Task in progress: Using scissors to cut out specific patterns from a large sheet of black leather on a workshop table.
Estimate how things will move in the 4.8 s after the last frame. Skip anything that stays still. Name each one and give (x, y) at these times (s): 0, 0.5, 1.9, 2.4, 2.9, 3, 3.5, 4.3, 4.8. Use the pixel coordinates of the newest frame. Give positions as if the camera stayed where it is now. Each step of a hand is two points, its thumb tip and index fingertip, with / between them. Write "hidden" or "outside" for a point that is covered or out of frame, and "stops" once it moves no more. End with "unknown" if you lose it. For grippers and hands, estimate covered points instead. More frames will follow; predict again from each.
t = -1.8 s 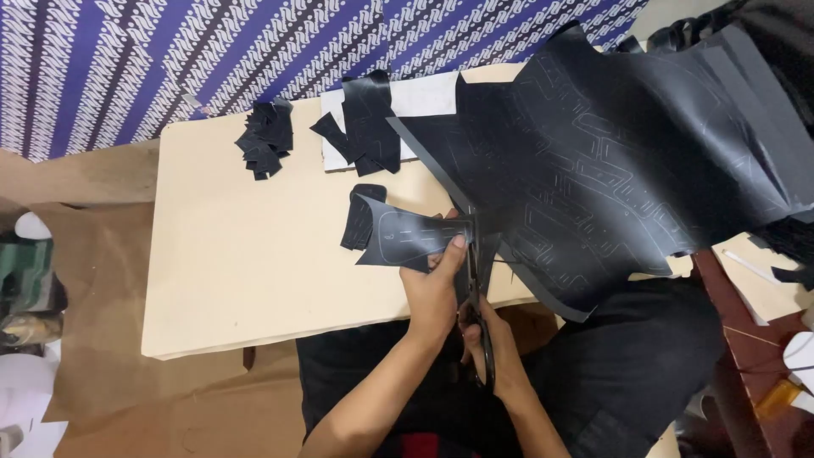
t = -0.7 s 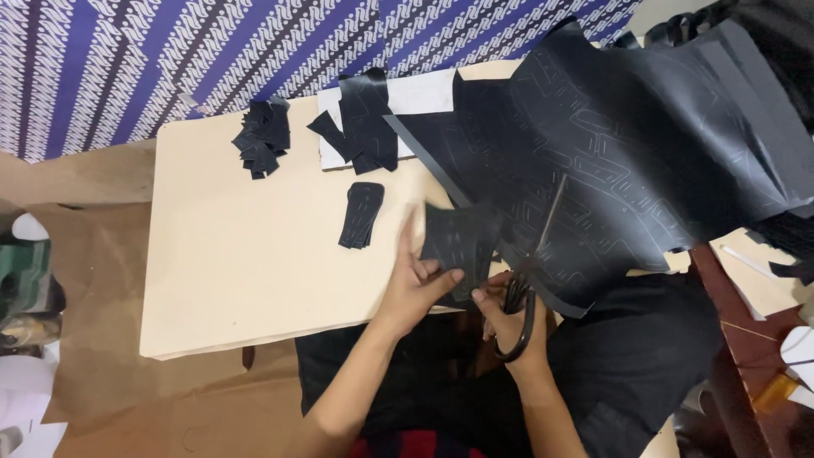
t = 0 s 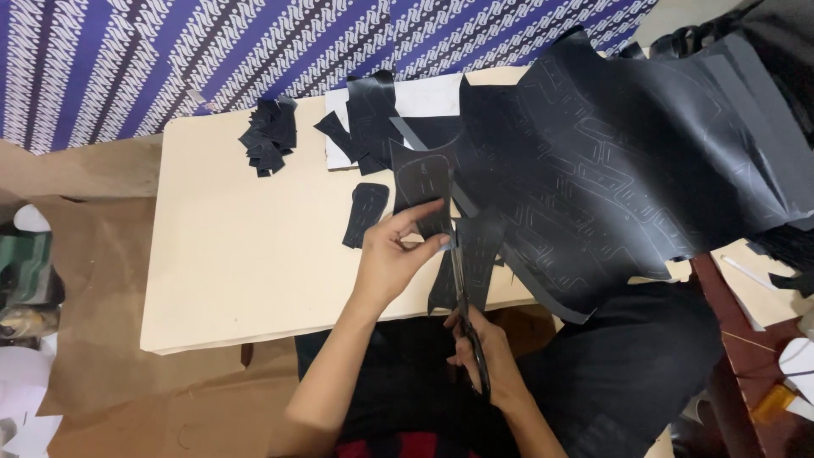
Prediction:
large black-handled scissors: (464, 316) (467, 313) (474, 315) (473, 315) (480, 313) (480, 312) (481, 308) (477, 310) (474, 311)
small black leather pattern piece: (424, 197) (430, 196) (444, 228) (443, 229) (454, 246) (454, 246) (458, 262) (444, 257) (432, 235)
left hand: (445, 238)/(442, 205) (451, 242)/(446, 210) (458, 248)/(449, 217) (458, 252)/(450, 218) (467, 275)/(460, 240) (467, 274)/(461, 239) (464, 275)/(462, 236) (443, 268)/(446, 224) (449, 267)/(462, 255)
right hand: (458, 338)/(444, 327) (465, 343)/(446, 333) (470, 336)/(459, 348) (461, 334)/(457, 348) (472, 330)/(461, 341) (471, 329)/(465, 344) (475, 331)/(454, 331) (475, 334)/(463, 349) (470, 327)/(457, 350)

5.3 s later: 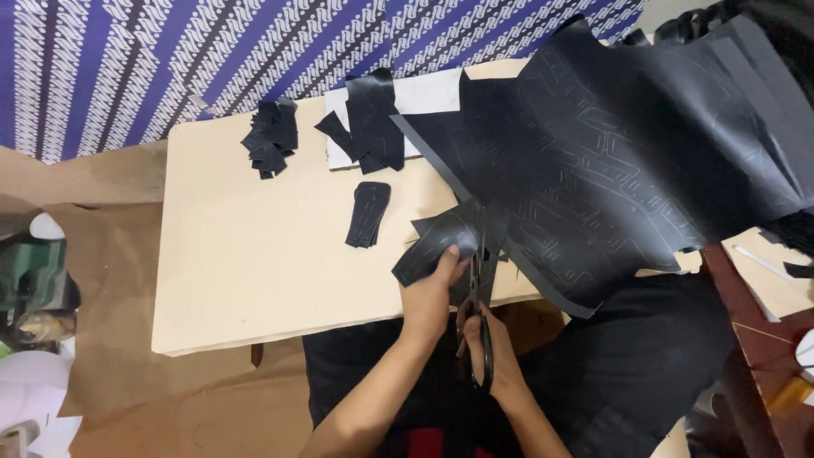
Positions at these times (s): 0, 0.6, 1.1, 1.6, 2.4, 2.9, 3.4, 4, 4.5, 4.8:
large black-handled scissors: (477, 300) (476, 307) (471, 312) (478, 304) (475, 309) (478, 309) (475, 314) stops
small black leather pattern piece: (436, 246) (426, 234) (420, 236) (429, 246) (434, 229) (436, 224) (436, 223) (438, 229) (439, 238) (439, 240)
left hand: (454, 246)/(440, 228) (447, 240)/(434, 220) (441, 227)/(425, 208) (452, 244)/(439, 227) (458, 239)/(450, 215) (457, 240)/(453, 211) (452, 241)/(458, 203) (454, 243)/(453, 198) (459, 252)/(458, 207) (448, 236)/(445, 192)
right hand: (471, 320)/(456, 331) (470, 326)/(462, 344) (462, 329)/(462, 350) (474, 324)/(463, 341) (468, 328)/(457, 346) (475, 330)/(461, 343) (473, 339)/(465, 353) (464, 338)/(461, 352) stops

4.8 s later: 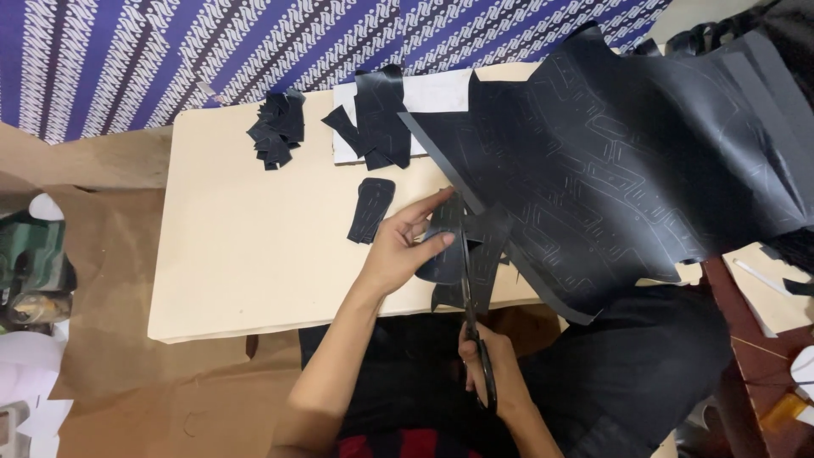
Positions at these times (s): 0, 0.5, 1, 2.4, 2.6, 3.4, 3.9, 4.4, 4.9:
large black-handled scissors: (471, 321) (479, 312) (478, 310) (513, 301) (513, 301) (472, 327) stops
small black leather pattern piece: (444, 239) (458, 257) (455, 259) (354, 194) stops
marked black leather panel: (481, 265) (481, 265) (481, 265) (477, 261) (456, 199) (412, 203) (445, 209) (450, 209) (436, 214)
left hand: (452, 236)/(450, 192) (469, 263)/(469, 214) (468, 268)/(464, 217) (465, 255)/(453, 250) (440, 210)/(433, 210) (436, 215)/(434, 196) (445, 230)/(445, 186) (452, 242)/(453, 200) (447, 233)/(445, 193)
right hand: (462, 343)/(461, 358) (473, 333)/(464, 347) (461, 330)/(463, 345) (503, 310)/(488, 340) (500, 310)/(491, 342) (467, 349)/(446, 333) (473, 349)/(450, 330) (478, 352)/(463, 355) (458, 345)/(468, 367)

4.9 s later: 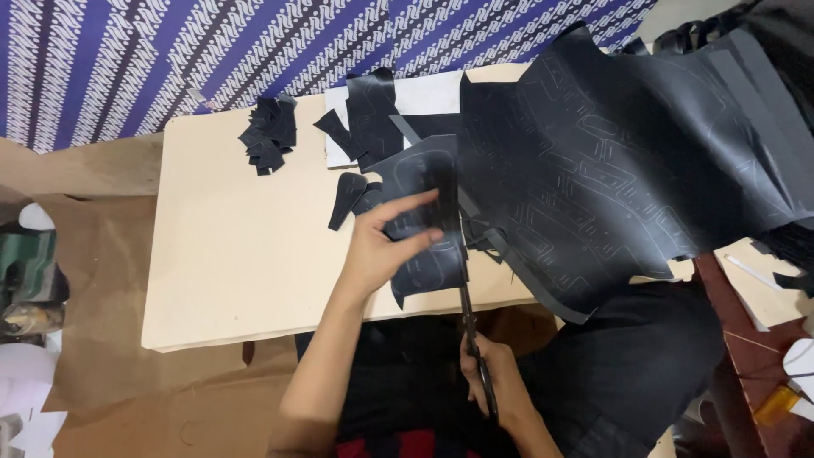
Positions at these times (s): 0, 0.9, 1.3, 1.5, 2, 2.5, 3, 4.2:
large black-handled scissors: (468, 324) (477, 329) (486, 329) (487, 328) (485, 328) (491, 323) (491, 314) (482, 311)
marked black leather panel: (422, 219) (432, 242) (446, 264) (447, 265) (447, 267) (453, 287) (452, 301) (419, 283)
left hand: (440, 234)/(437, 195) (455, 260)/(448, 216) (465, 279)/(460, 229) (466, 280)/(461, 230) (463, 277)/(459, 228) (470, 303)/(469, 251) (464, 290)/(468, 245) (493, 283)/(472, 250)
right hand: (455, 347)/(465, 369) (467, 346)/(464, 364) (477, 347)/(460, 351) (474, 343)/(466, 361) (467, 341)/(465, 355) (468, 333)/(457, 340) (484, 335)/(453, 306) (466, 321)/(450, 332)

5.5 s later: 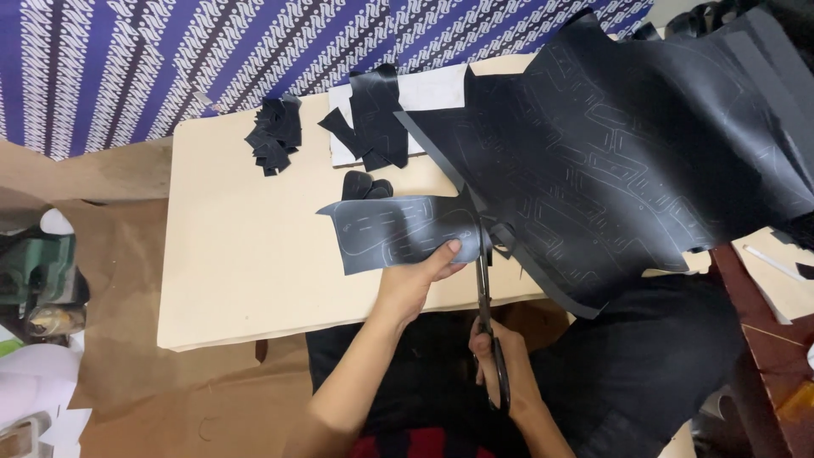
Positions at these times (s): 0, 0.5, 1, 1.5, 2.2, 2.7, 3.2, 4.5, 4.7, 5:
marked black leather panel: (404, 232) (408, 224) (419, 234) (433, 210) (447, 210) (458, 204) (464, 207) (479, 229) (480, 229) (473, 232)
left hand: (457, 243)/(448, 230) (448, 232)/(434, 213) (462, 250)/(454, 234) (449, 232)/(387, 199) (464, 244)/(446, 200) (464, 245)/(457, 189) (461, 250)/(461, 189) (475, 283)/(474, 207) (475, 280)/(469, 202) (455, 239)/(458, 189)

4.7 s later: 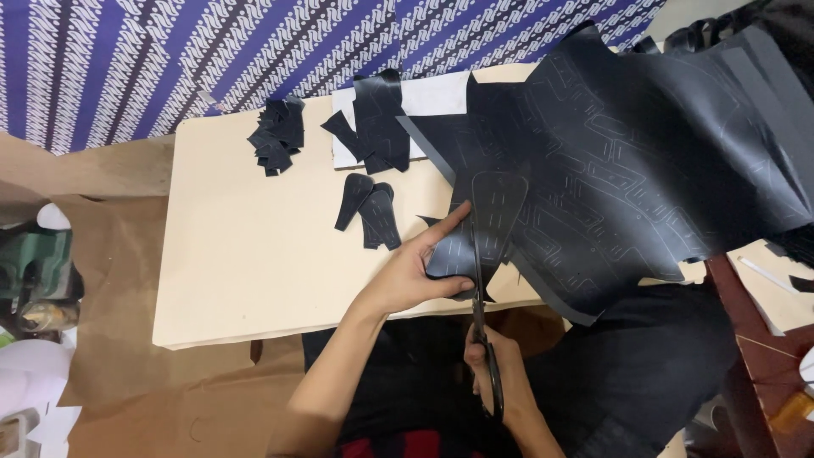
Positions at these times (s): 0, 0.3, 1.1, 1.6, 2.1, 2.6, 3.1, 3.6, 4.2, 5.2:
large black-handled scissors: (480, 324) (476, 329) (484, 333) (478, 333) (474, 324) (477, 317) (508, 305) (504, 311) (516, 299) (493, 304)
marked black leather panel: (478, 233) (471, 235) (483, 250) (494, 251) (477, 274) (476, 266) (456, 234) (456, 234) (473, 218) (444, 241)
rounded black leather cutout: hidden hidden (458, 287) (428, 297) (394, 280) (397, 267) (405, 189) (349, 203) stops
left hand: (472, 283)/(468, 206) (453, 242)/(458, 193) (469, 265)/(472, 210) (461, 268)/(482, 227) (439, 271)/(475, 252) (439, 264)/(475, 242) (384, 178)/(382, 172) (365, 219)/(343, 226) (461, 231)/(449, 228) (469, 247)/(464, 244)
right hand: (473, 344)/(470, 361) (467, 352)/(467, 363) (472, 344)/(472, 363) (485, 355)/(462, 366) (481, 358)/(473, 365) (474, 338)/(480, 358) (499, 313)/(502, 346) (495, 319)/(494, 349) (494, 321)/(510, 315) (482, 337)/(468, 306)

